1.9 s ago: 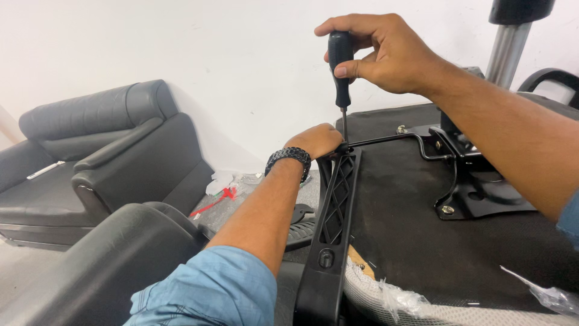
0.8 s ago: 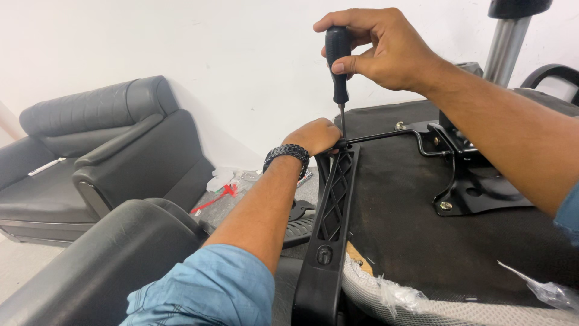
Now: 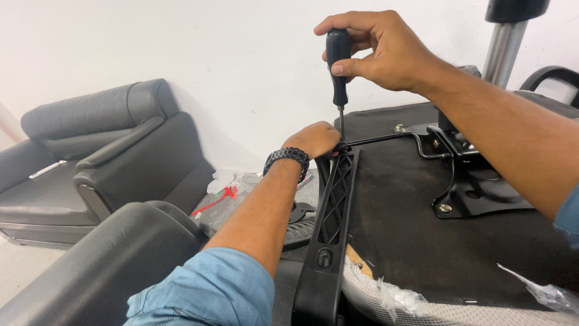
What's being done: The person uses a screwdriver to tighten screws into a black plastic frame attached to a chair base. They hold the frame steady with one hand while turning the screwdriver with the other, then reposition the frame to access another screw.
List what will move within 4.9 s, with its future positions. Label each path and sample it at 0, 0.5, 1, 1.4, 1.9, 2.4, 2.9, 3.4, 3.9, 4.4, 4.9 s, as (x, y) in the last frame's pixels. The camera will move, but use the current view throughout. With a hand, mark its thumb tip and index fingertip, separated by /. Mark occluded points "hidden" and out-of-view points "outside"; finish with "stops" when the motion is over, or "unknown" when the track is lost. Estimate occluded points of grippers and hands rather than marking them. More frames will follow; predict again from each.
black-handled screwdriver: (339, 86) (340, 87) (337, 88) (338, 88) (335, 90) (334, 95) (331, 98) (360, 59) (364, 87) (361, 97) (362, 102)
black plastic armrest frame: (332, 216) (331, 215) (331, 216) (331, 216) (331, 215) (331, 216) (328, 215) (324, 217) (322, 218) (320, 218) (315, 220)
left hand: (335, 138)/(336, 153) (334, 138)/(335, 153) (334, 138)/(334, 153) (333, 140)/(336, 153) (334, 141)/(334, 153) (333, 142)/(332, 155) (331, 139)/(333, 154) (338, 147)/(335, 149) (337, 141)/(329, 138) (348, 137)/(331, 135) (334, 143)/(323, 136)
right hand: (334, 71)/(318, 35) (333, 67)/(323, 44) (329, 73)/(316, 40) (329, 73)/(315, 38) (331, 70)/(312, 45) (332, 78)/(310, 53) (330, 74)/(304, 54) (359, 19)/(353, 8) (352, 50)/(340, 33) (344, 65)/(331, 47) (345, 72)/(329, 66)

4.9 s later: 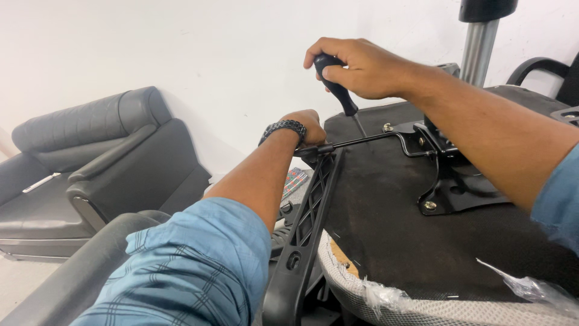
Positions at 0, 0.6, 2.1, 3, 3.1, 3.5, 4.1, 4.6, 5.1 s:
black-handled screwdriver: (346, 102) hidden (372, 174) (370, 174) (369, 174) (368, 175) (373, 175) (375, 168) (384, 154)
black plastic armrest frame: (308, 220) (306, 226) (322, 225) (313, 230) (312, 230) (311, 232) (314, 231) (311, 228) (265, 205)
small metal screw: hidden hidden (325, 127) (251, 325) outside outside (244, 325) hidden hidden
left hand: (323, 144)/(312, 137) (318, 142)/(315, 139) (329, 112)/(319, 126) (247, 322)/(250, 321) (246, 324)/(248, 325) (237, 319)/(240, 319) (225, 320)/(224, 315) (331, 276)/(309, 211) (261, 221)/(257, 205)
right hand: (328, 74)/(312, 68) (307, 231)/(269, 204) (337, 230)/(315, 214) (326, 222)/(309, 205) (325, 223)/(307, 206) (324, 224)/(307, 207) (328, 224)/(310, 206) (331, 215)/(301, 193) (328, 192)/(317, 175)

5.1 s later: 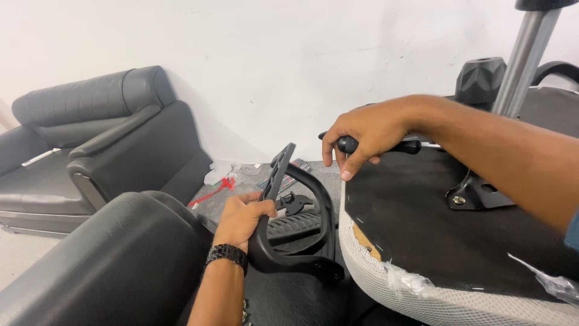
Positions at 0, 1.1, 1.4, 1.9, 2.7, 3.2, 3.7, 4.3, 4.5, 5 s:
black-handled screwdriver: (406, 147) (381, 168) (388, 149) (455, 53) outside outside outside outside outside outside
black plastic armrest frame: (276, 195) (306, 224) (322, 233) hidden hidden hidden hidden hidden hidden hidden
left hand: (271, 211)/(265, 195) (309, 237)/(290, 220) (312, 200)/(313, 196) (381, 235)/(333, 197) (418, 234)/(395, 155) outside outside outside outside outside
right hand: (345, 183)/(333, 166) (349, 180)/(324, 162) (355, 156)/(316, 136) (386, 44)/(359, 22) outside outside outside outside outside outside

